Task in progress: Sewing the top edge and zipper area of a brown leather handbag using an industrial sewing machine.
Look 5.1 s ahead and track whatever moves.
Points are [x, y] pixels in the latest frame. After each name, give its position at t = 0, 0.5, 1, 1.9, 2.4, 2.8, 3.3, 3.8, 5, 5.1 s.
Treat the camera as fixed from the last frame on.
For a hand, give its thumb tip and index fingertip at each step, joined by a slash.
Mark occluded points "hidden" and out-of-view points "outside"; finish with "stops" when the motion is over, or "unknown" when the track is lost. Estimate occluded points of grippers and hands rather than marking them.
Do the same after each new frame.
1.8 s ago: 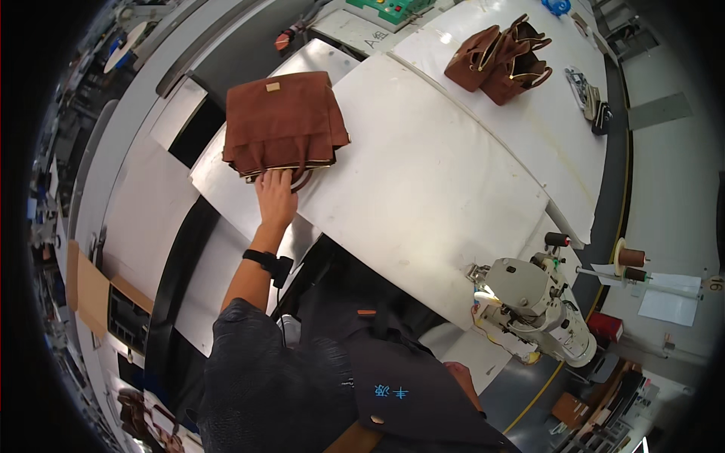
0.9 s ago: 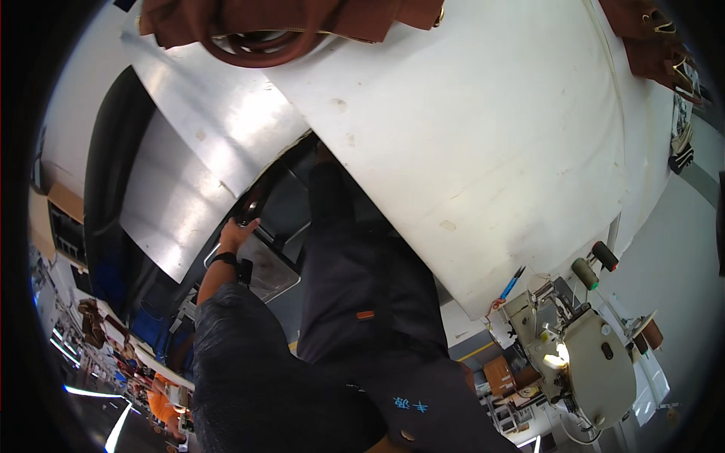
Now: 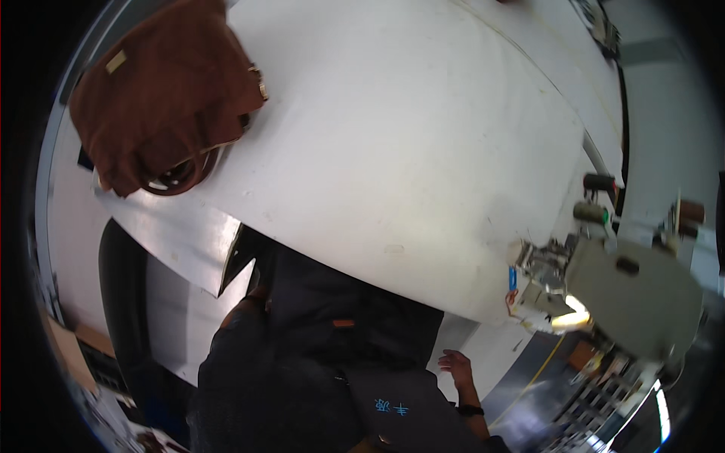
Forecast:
brown leather handbag: [168, 96] [168, 96] [168, 96] [168, 96] [155, 99] [135, 89] [268, 107] [353, 154] [384, 201] [390, 224]
left hand: [276, 292]/[272, 284] [246, 288]/[244, 283] [239, 323]/[241, 321] [210, 179]/[228, 161] [171, 157]/[191, 129] [106, 147]/[119, 101] [99, 210]/[109, 122] [302, 129]/[314, 76] [319, 284]/[339, 240] [348, 313]/[360, 250]
right hand: [448, 354]/[442, 352] [366, 370]/[363, 371] [404, 343]/[402, 336] [449, 313]/[455, 319] [441, 323]/[443, 330] [440, 315]/[446, 314] [433, 325]/[438, 324] [436, 330]/[437, 334] [420, 281]/[417, 256] [421, 281]/[415, 262]

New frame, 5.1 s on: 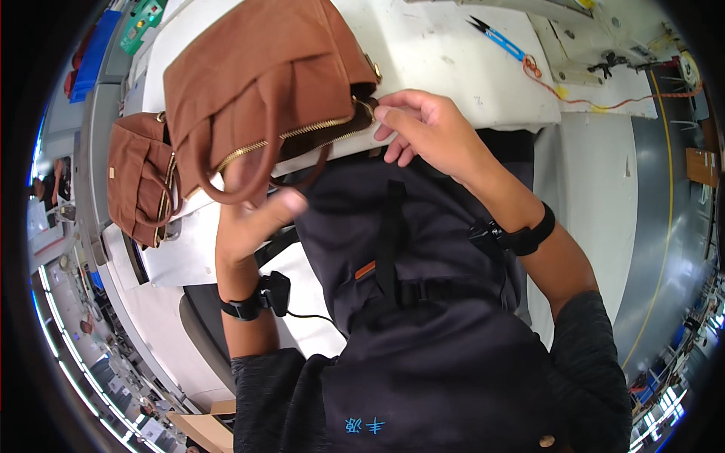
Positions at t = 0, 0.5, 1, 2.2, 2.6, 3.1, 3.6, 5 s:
brown leather handbag: [266, 88] [268, 88] [276, 95] [302, 84] [303, 91] [311, 79] [312, 84] [298, 94]
left hand: [292, 192]/[272, 131] [287, 91]/[301, 75] [301, 104]/[326, 85] [317, 107]/[363, 105] [330, 112]/[366, 105] [332, 114]/[367, 119] [343, 100]/[362, 76] [352, 101]/[366, 92]
right hand: [379, 115]/[377, 110] [349, 115]/[355, 101] [399, 134]/[405, 122] [375, 157]/[370, 133] [387, 156]/[381, 141] [384, 160]/[375, 159] [390, 95]/[372, 108] [391, 118]/[388, 119]

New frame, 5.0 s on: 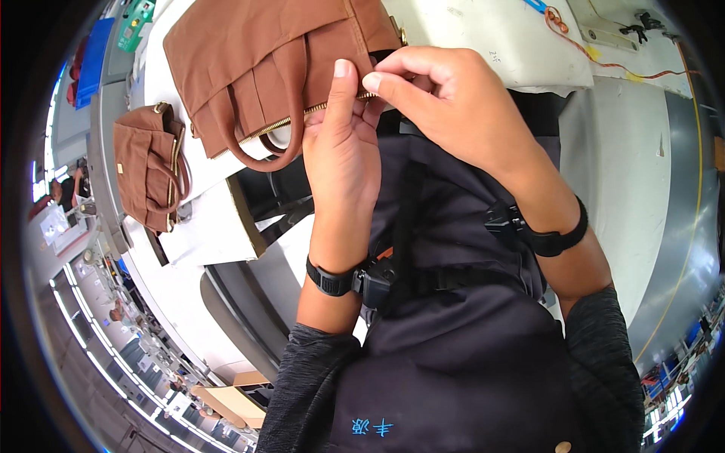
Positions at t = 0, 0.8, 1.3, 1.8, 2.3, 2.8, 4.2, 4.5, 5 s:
brown leather handbag: [278, 66] [287, 67] [283, 92] [264, 88] [248, 107] [247, 104] [265, 79] [270, 75] [314, 30]
left hand: [339, 65]/[358, 53] [349, 134]/[358, 107] [370, 158]/[362, 139] [355, 107]/[356, 93] [355, 105]/[359, 91] [357, 107]/[360, 94] [351, 105]/[360, 78] [358, 101]/[354, 74] [314, 86]/[323, 65]
right hand: [387, 80]/[386, 82] [410, 108]/[379, 75] [394, 111]/[374, 92] [394, 112]/[396, 98] [381, 95]/[387, 100] [379, 84]/[384, 105] [382, 99]/[381, 87] [383, 99]/[378, 89] [368, 93]/[370, 89]

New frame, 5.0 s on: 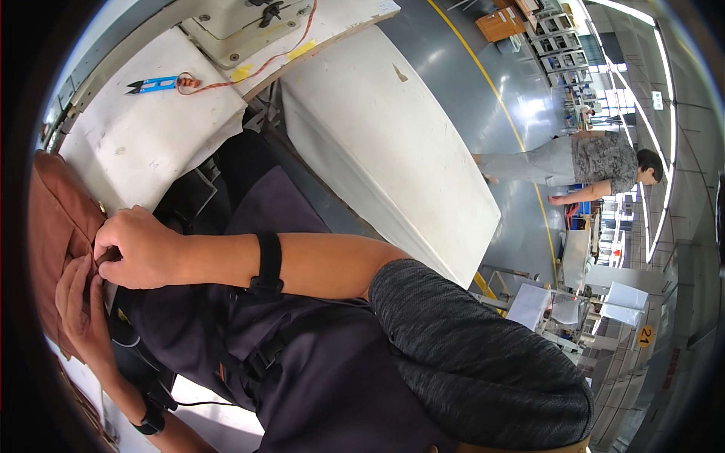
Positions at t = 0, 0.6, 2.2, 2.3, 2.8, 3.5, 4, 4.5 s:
brown leather handbag: [62, 243] [54, 240] [54, 296] [54, 290] [59, 294] [56, 308] hidden hidden
left hand: [90, 284]/[83, 263] [91, 276]/[86, 259] [100, 268]/[95, 264] [102, 270]/[96, 265] [107, 274]/[92, 260] [96, 269]/[92, 262] unknown
right hand: [110, 272]/[111, 265] [107, 269]/[109, 259] [111, 257]/[105, 252] [111, 257]/[106, 252] [121, 250]/[100, 247] [101, 261]/[98, 252] [64, 274]/[57, 272] unknown

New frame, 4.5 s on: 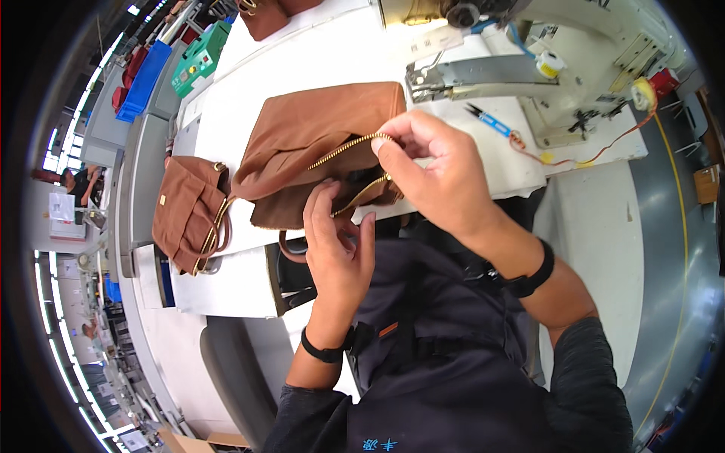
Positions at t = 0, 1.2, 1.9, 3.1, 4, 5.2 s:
brown leather handbag: [323, 147] [396, 372] [383, 292] [405, 261] [397, 281] [405, 271]
left hand: [368, 216]/[330, 181] [359, 368]/[339, 351] [381, 296]/[372, 276] [381, 278]/[385, 267] [396, 278]/[397, 268] [402, 281]/[399, 269]
right hand: [381, 147]/[381, 143] [394, 385]/[369, 308] [422, 290]/[425, 283] [430, 282]/[414, 263] [420, 287]/[417, 277] [421, 276]/[419, 272]

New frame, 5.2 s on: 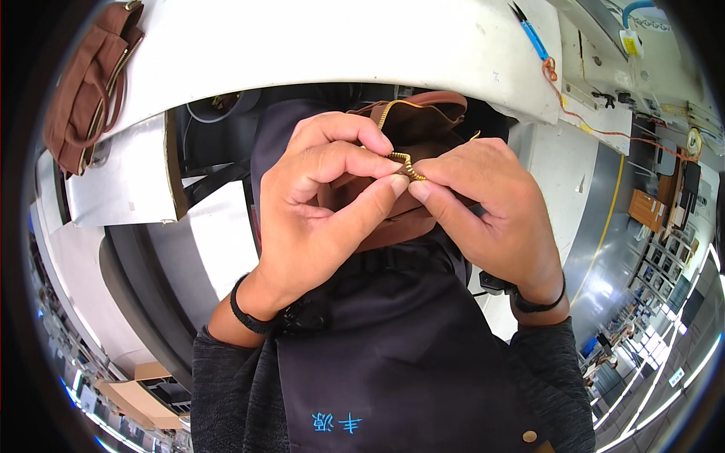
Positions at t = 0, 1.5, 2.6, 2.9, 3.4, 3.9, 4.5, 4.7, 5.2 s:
brown leather handbag: [402, 176] [410, 230] [401, 175] [411, 187] outside [261, 42] outside outside outside
left hand: [391, 190]/[394, 172] [380, 292]/[383, 285] [385, 242]/[384, 223] [390, 241]/[386, 220] unknown
right hand: [426, 191]/[425, 183] [436, 305]/[435, 301] [423, 236]/[431, 222] [420, 241]/[428, 225] unknown

